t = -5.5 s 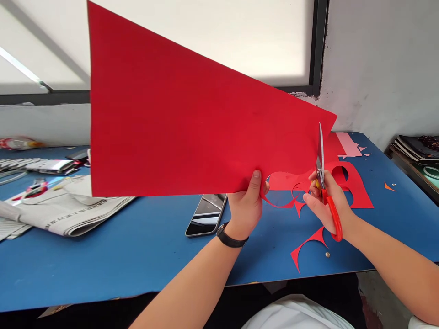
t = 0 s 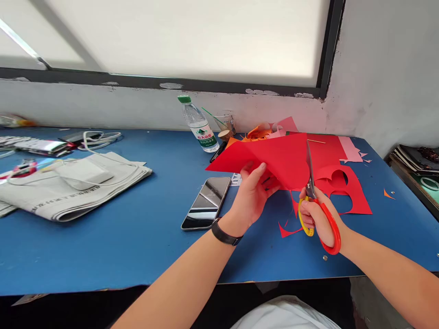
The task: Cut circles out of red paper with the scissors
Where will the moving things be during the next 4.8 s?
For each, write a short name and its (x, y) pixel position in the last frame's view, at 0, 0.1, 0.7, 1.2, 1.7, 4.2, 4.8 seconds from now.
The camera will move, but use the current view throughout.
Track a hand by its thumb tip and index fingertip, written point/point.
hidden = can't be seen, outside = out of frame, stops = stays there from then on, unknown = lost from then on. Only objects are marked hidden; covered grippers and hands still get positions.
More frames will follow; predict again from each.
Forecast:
large red paper sheet: (271, 157) (270, 158) (255, 177) (266, 175) (256, 177) (254, 173) (257, 164)
scissors with red and yellow handles: (312, 196) (311, 196) (306, 201) (308, 198) (309, 198) hidden (303, 203)
left hand: (267, 164)/(260, 161) (273, 166)/(257, 159) (293, 193)/(288, 175) (275, 182)/(270, 169) (295, 206)/(288, 171) (276, 183)/(300, 206) (276, 176)/(277, 182)

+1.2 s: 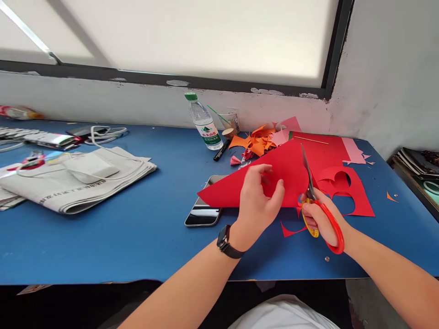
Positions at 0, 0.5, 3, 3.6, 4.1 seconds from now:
large red paper sheet: (271, 174) (261, 175) (260, 172) (263, 162) (266, 160)
left hand: (279, 181)/(275, 168) (298, 206)/(293, 170) (282, 182)/(305, 206) (281, 175)/(281, 182) (284, 176)/(282, 181)

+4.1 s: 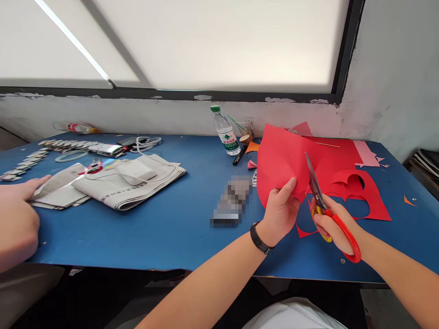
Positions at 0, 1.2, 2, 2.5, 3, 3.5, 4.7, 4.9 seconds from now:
large red paper sheet: (283, 163) (278, 188) (274, 189) (274, 189) (274, 190) (274, 189) (277, 185) (276, 186)
scissors with red and yellow handles: (320, 204) (321, 211) (324, 211) stops
left hand: (299, 177)/(297, 182) (292, 189)/(289, 185) (295, 190)/(288, 180) (296, 191)/(293, 183) (297, 192)/(297, 179) (297, 191)/(298, 178) (295, 188)/(296, 182) (294, 188)/(296, 180)
right hand: (310, 218)/(311, 213) (307, 236)/(307, 220) (309, 234)/(309, 219) (309, 233)/(309, 219) (311, 228)/(309, 218) (314, 224)/(308, 209) stops

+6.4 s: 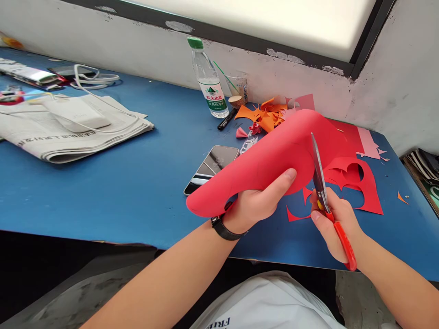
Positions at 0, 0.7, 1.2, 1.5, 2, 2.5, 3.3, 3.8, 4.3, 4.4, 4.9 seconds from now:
large red paper sheet: (270, 160) (279, 155) (279, 154) (278, 153) (275, 150) (272, 149) (274, 147) (272, 146) (272, 147) stops
left hand: (287, 172)/(285, 154) (287, 166)/(292, 151) (283, 162)/(290, 153) (282, 160)/(288, 155) (279, 155)/(285, 159) (279, 154)/(285, 158) (270, 148)/(276, 152) (268, 145)/(274, 155) (265, 147)/(262, 168) (268, 147)/(259, 171) (264, 143)/(275, 154)

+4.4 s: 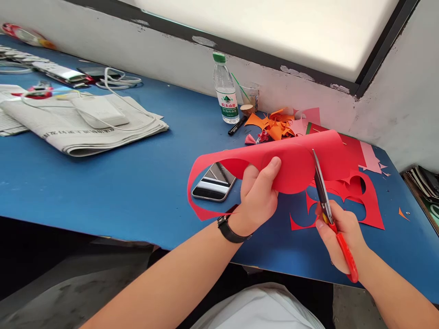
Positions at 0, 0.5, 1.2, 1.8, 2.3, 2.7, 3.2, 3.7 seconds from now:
large red paper sheet: (285, 156) (284, 159) (281, 157) (294, 158) (297, 160) (288, 156) (284, 159) (284, 159)
left hand: (282, 157)/(271, 177) (280, 153)/(287, 163) (278, 150)/(279, 165) (293, 143)/(293, 145) (301, 150)/(298, 148) (300, 157)/(292, 162) (300, 160)/(292, 167) (298, 161)/(288, 177)

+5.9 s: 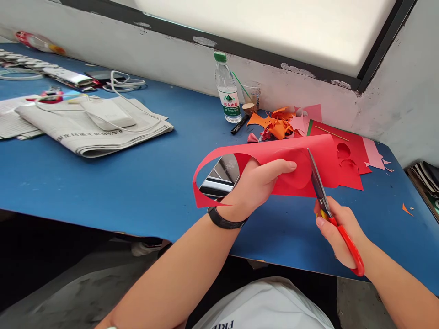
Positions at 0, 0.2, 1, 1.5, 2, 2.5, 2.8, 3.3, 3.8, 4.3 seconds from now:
large red paper sheet: (283, 156) (283, 156) (280, 155) (280, 155) (278, 154) (299, 157) (296, 158) (298, 173) (298, 163) (301, 165)
left hand: (298, 162)/(290, 173) (298, 162)/(295, 173) (298, 162)/(290, 171) (296, 163)/(285, 171) (295, 162)/(285, 170) (290, 137)/(289, 138) (298, 151)/(294, 145) (303, 162)/(300, 158) (304, 170)/(299, 162) (304, 174)/(300, 162)

